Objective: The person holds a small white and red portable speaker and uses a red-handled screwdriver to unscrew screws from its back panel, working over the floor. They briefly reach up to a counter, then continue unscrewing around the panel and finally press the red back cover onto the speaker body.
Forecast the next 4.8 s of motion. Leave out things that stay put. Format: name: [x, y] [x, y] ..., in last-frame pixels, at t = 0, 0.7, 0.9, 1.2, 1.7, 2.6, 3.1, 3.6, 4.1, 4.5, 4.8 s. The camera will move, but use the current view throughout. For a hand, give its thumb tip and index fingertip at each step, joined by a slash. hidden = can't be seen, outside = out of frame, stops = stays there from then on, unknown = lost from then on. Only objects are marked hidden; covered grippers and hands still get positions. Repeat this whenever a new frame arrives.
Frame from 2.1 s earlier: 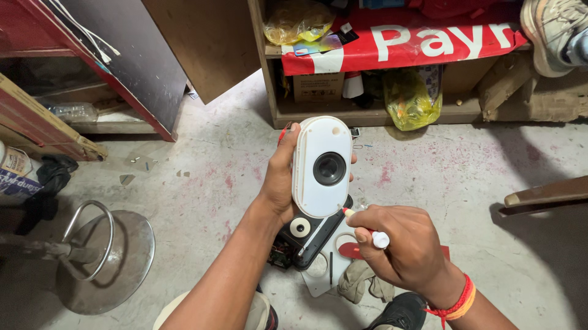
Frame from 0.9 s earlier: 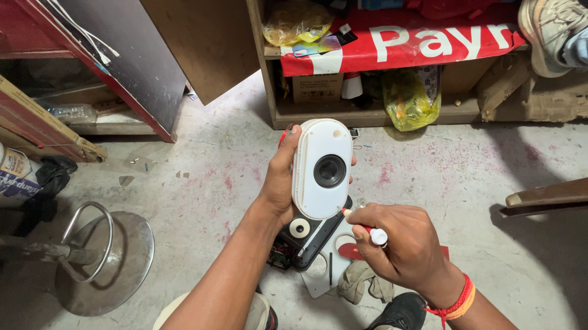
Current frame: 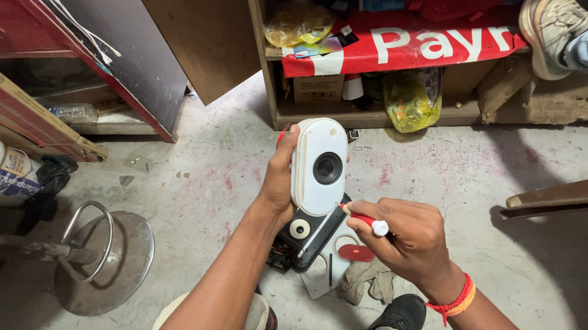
white and red portable speaker: [320, 167] [315, 162] [315, 162] [316, 163] [318, 167] [319, 174] [306, 164] [305, 168] [304, 175] [309, 178] [316, 177]
red-handled screwdriver: [361, 218] [357, 209] [357, 208] [356, 210] [353, 212] [349, 224] [351, 198] [341, 204] [326, 218] [329, 221] [332, 220]
left hand: [295, 123]/[338, 135] [285, 120]/[332, 129] [285, 120]/[332, 129] [286, 121]/[337, 131] [293, 121]/[339, 138] [304, 127]/[341, 145] [288, 125]/[319, 139] [295, 133]/[308, 148] [306, 143]/[313, 155] [314, 149]/[321, 162] [321, 151]/[326, 162]
right hand: [349, 220]/[352, 204] [359, 221]/[382, 194] [365, 218]/[383, 204] [361, 222]/[382, 213] [371, 215]/[377, 221] [355, 228]/[371, 229] [362, 205]/[381, 199] [346, 216]/[343, 201] [328, 226]/[332, 220] [329, 227]/[331, 224] [337, 223]/[331, 235]

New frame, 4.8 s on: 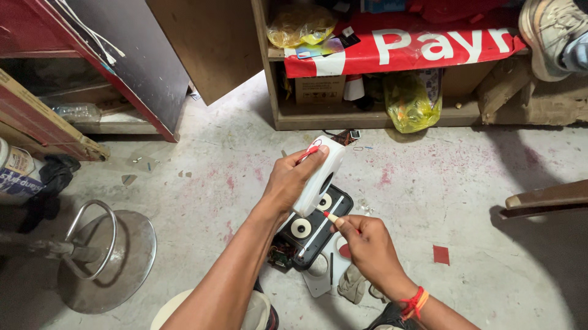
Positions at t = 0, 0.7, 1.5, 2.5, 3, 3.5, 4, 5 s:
white and red portable speaker: [319, 176] [309, 161] [309, 165] [324, 168] [309, 163] [310, 168] [324, 166] [314, 163]
red-handled screwdriver: [334, 219] [345, 203] [341, 204] [348, 215] [350, 204] [351, 207] [344, 208] [358, 202]
left hand: [324, 151]/[329, 162] [305, 129]/[316, 144] [303, 131]/[318, 144] [330, 148]/[331, 141] [306, 130]/[317, 146] [308, 135]/[319, 146] [327, 141]/[331, 142] [302, 128]/[323, 140]
right hand: [339, 221]/[334, 233] [341, 210]/[343, 199] [345, 211]/[346, 202] [354, 207]/[343, 226] [346, 209]/[354, 202] [345, 206]/[352, 210] [350, 201]/[354, 216] [354, 204]/[354, 200]

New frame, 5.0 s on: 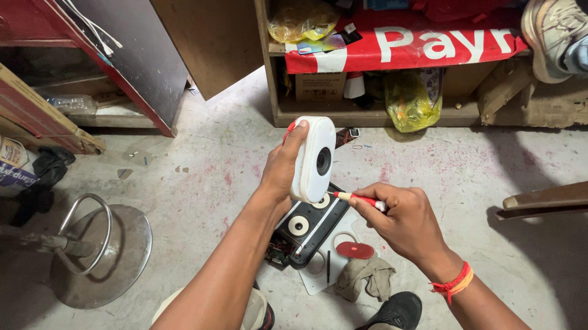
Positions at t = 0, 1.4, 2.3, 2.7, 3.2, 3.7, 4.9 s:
white and red portable speaker: [314, 159] [324, 164] [332, 176] [334, 177] [336, 170] [335, 175] [366, 185]
red-handled screwdriver: [358, 199] [419, 207] [417, 210] [411, 212] [408, 213] [417, 181] [396, 181]
left hand: [303, 123]/[324, 136] [306, 120]/[346, 139] [317, 124]/[361, 146] [322, 128]/[360, 149] [319, 120]/[358, 143] [323, 132]/[353, 152] [367, 165]/[366, 165]
right hand: [354, 201]/[354, 197] [402, 208]/[392, 195] [416, 207]/[402, 203] [408, 209]/[394, 206] [404, 209]/[391, 208] [400, 177]/[396, 172] [380, 184]/[375, 196]

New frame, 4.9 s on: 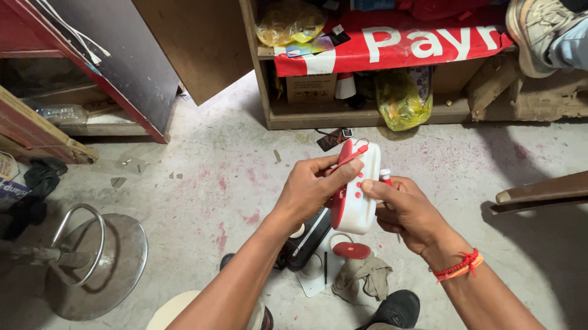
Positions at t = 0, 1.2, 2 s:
white and red portable speaker: [356, 186] [370, 182] [366, 184]
left hand: [355, 167]/[355, 166] [353, 172]/[341, 153] [338, 154]/[340, 153]
right hand: [369, 184]/[365, 197] [398, 161]/[368, 154] [390, 166]/[364, 158]

